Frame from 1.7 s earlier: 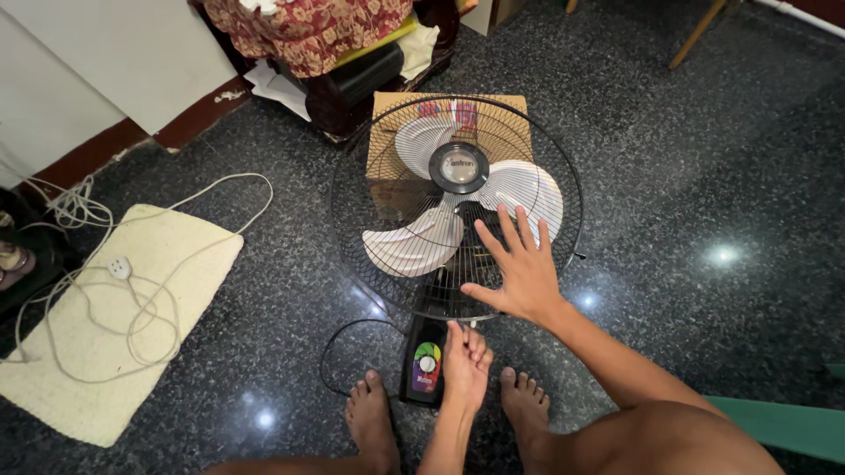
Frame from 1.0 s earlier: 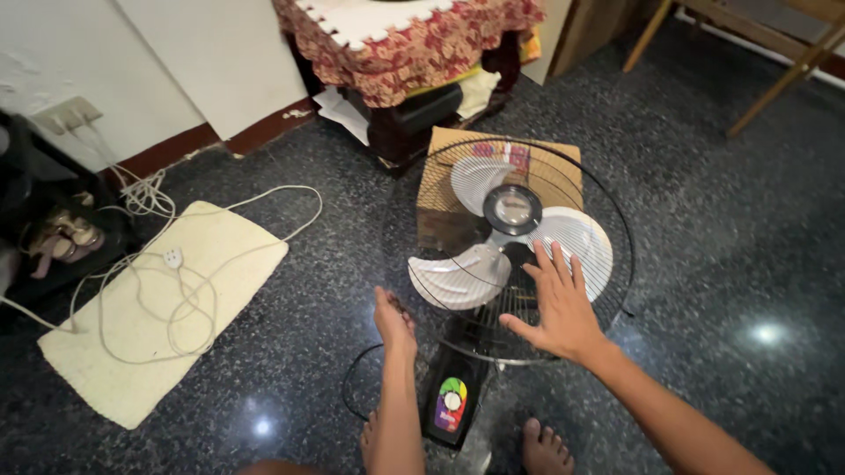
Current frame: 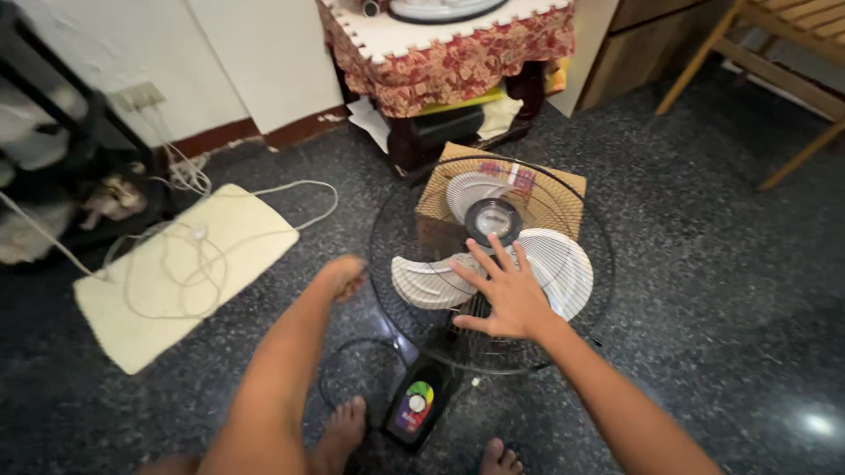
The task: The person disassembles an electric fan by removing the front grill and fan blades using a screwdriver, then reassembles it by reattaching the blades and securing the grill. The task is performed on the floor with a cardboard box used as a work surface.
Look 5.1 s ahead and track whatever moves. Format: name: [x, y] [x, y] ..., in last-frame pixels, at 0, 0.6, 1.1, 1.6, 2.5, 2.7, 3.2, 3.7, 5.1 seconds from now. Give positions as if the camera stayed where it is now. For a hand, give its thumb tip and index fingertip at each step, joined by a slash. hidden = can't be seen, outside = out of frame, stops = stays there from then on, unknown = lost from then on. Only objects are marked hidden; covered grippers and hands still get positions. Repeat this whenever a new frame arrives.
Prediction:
black wire front fan grill: [492, 253] [488, 251] [479, 251] [488, 264] [484, 263] [483, 265] [481, 260] [486, 257] [501, 237]
left hand: [365, 272]/[361, 283] [375, 272]/[361, 278] [385, 193]/[390, 207] [408, 178]/[405, 197] [408, 180]/[395, 186] [408, 178]/[399, 180] [406, 168]/[385, 174] [392, 217]/[363, 226] [392, 186]/[384, 181]
right hand: [455, 326]/[450, 266] [465, 321]/[456, 265] [434, 300]/[440, 255] [450, 253]/[470, 206] [449, 255]/[465, 206] [447, 254]/[462, 206] [606, 222]/[618, 213] [619, 242]/[622, 243] [620, 241]/[636, 230]

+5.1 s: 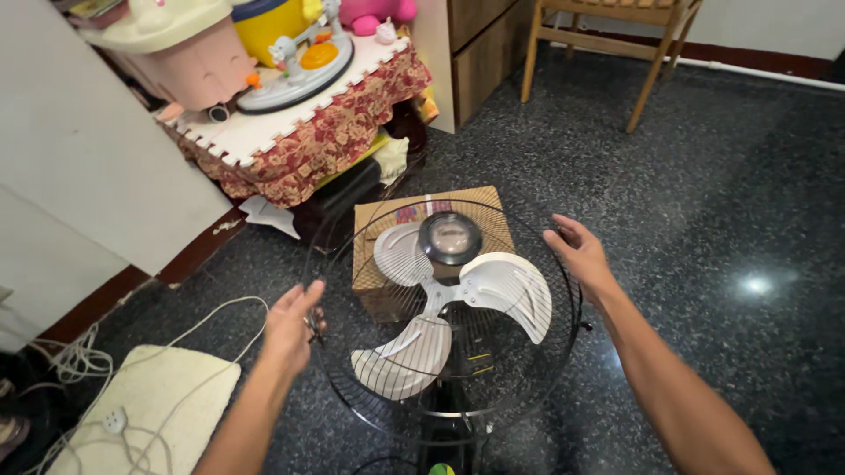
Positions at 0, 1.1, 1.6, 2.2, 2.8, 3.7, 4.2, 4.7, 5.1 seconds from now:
black wire front fan grill: [446, 280] [643, 310] [632, 331] [623, 324] stops
yellow and black screwdriver: [469, 365] [469, 365] [469, 365] hidden hidden [446, 379] [443, 405] [476, 342] [503, 338]
left hand: [319, 283]/[308, 278] [770, 307]/[745, 273] [611, 315]/[613, 302] [512, 327]/[515, 298] [437, 328]/[430, 315] [424, 325]/[418, 310] [426, 321]/[418, 316] [438, 326]/[428, 308] [418, 307]/[410, 302]
right hand: [548, 236]/[555, 218] [652, 429]/[682, 400] [672, 425]/[682, 406] [612, 366]/[634, 330] [520, 332]/[515, 316] [453, 390]/[441, 370] [455, 415]/[438, 387] [471, 352]/[464, 333] [501, 333]/[487, 322]

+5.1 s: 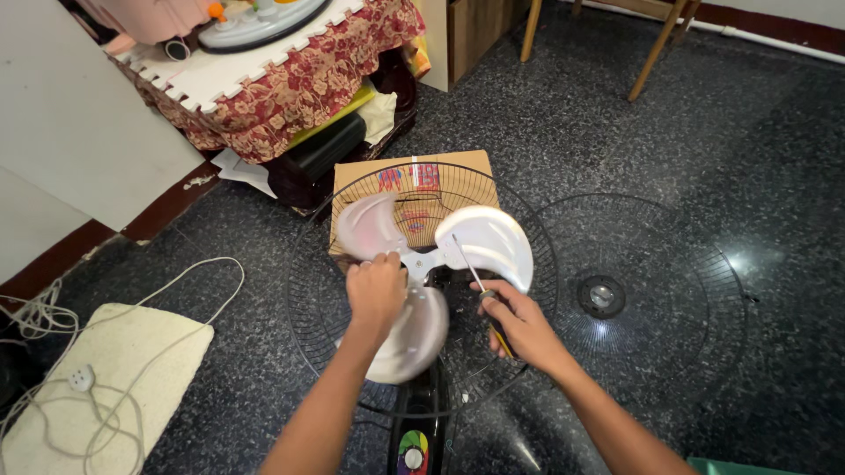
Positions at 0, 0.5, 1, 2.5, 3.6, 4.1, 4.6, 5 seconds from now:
yellow and black screwdriver: [488, 306] [483, 309] [476, 315] [471, 320] [459, 323] stops
left hand: [402, 271]/[393, 265] [424, 266]/[408, 262] [420, 272]/[410, 254] [414, 267]/[406, 267] [426, 276]/[406, 263] [420, 265]/[416, 274] [419, 257]/[415, 270] [420, 258]/[415, 268]
right hand: [487, 301]/[474, 289] [482, 312]/[469, 299] [475, 313]/[462, 302] [467, 326]/[463, 314] [456, 329]/[452, 321] [454, 331]/[447, 322] stops

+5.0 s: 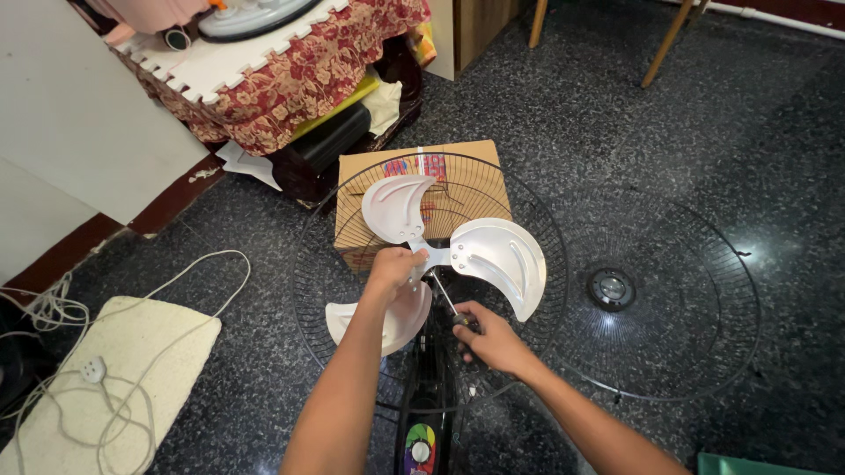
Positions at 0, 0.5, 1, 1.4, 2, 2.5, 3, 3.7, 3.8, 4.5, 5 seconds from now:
right hand: [455, 331]/[452, 316] [462, 311]/[447, 306] [458, 323]/[450, 310] [456, 322]/[449, 307] [453, 319]/[452, 300] [455, 314]/[450, 313] [456, 320]/[452, 306] [460, 313]/[448, 305] [454, 317]/[445, 304] stops

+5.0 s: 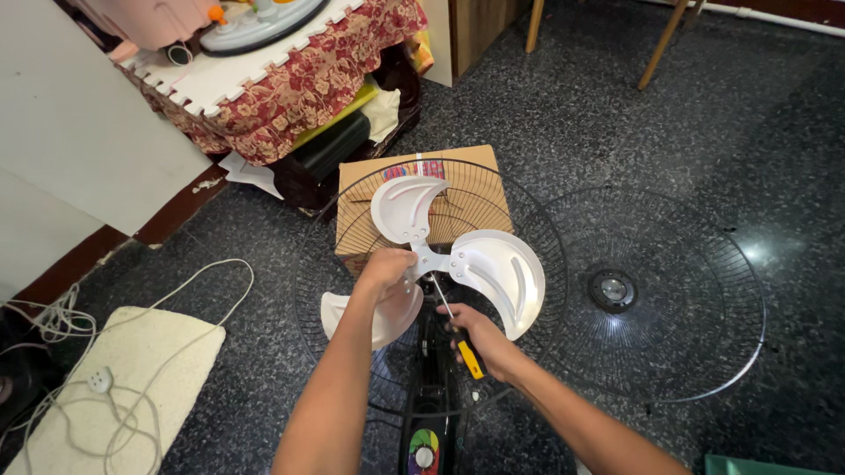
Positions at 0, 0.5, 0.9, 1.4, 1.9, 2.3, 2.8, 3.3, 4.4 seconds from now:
silver three-blade fan propeller: [426, 261] [425, 260] [423, 259] [419, 246] [428, 237] [493, 231] [671, 227] [640, 282] [613, 295]
yellow and black screwdriver: [457, 330] [457, 325] [453, 326] [458, 333] [450, 346] [453, 340] [457, 333] stops
left hand: [414, 257]/[418, 261] [415, 258]/[419, 261] [413, 256]/[417, 259] [407, 242]/[412, 246] [429, 240]/[421, 246] [485, 232]/[481, 234] [540, 255]/[537, 241] [426, 278]/[412, 255] [427, 268]/[417, 265]
right hand: [450, 324]/[438, 312] [442, 329]/[440, 304] [445, 327]/[440, 303] [445, 337]/[439, 310] [456, 363]/[437, 335] [505, 306]/[503, 274] [671, 302]/[677, 279] [645, 329]/[650, 312] [499, 287]/[494, 267]

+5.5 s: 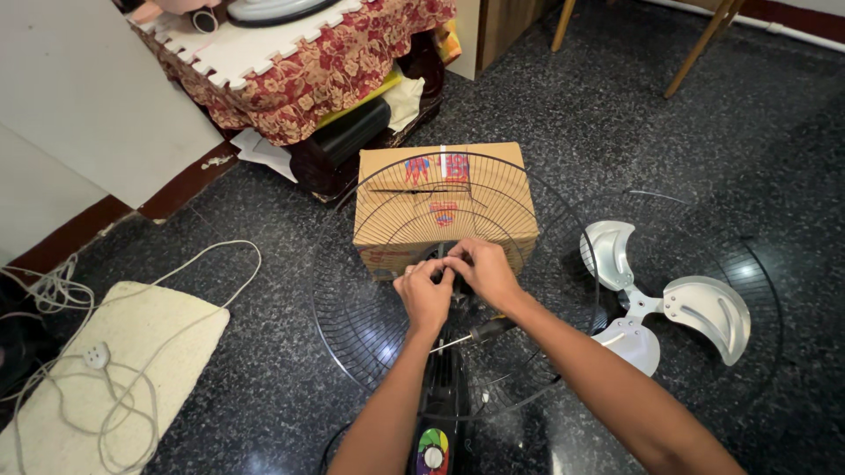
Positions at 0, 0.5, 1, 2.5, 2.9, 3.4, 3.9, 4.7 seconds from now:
yellow and black screwdriver: [481, 334] [481, 334] [481, 334] [476, 337] [481, 328] [490, 319] [488, 333] [486, 345]
left hand: [452, 268]/[445, 266] [451, 267]/[446, 260] [451, 265]/[447, 259] [450, 267]/[446, 260] [441, 276]/[437, 257] [452, 289]/[441, 265] [437, 277]/[437, 259] [448, 263]/[442, 258]
right hand: [447, 261]/[454, 257] [453, 262]/[453, 256] [454, 263]/[452, 253] [476, 356]/[468, 320] [480, 342]/[478, 321] [488, 317]/[491, 310] [490, 351]/[492, 331] [622, 322]/[639, 334]

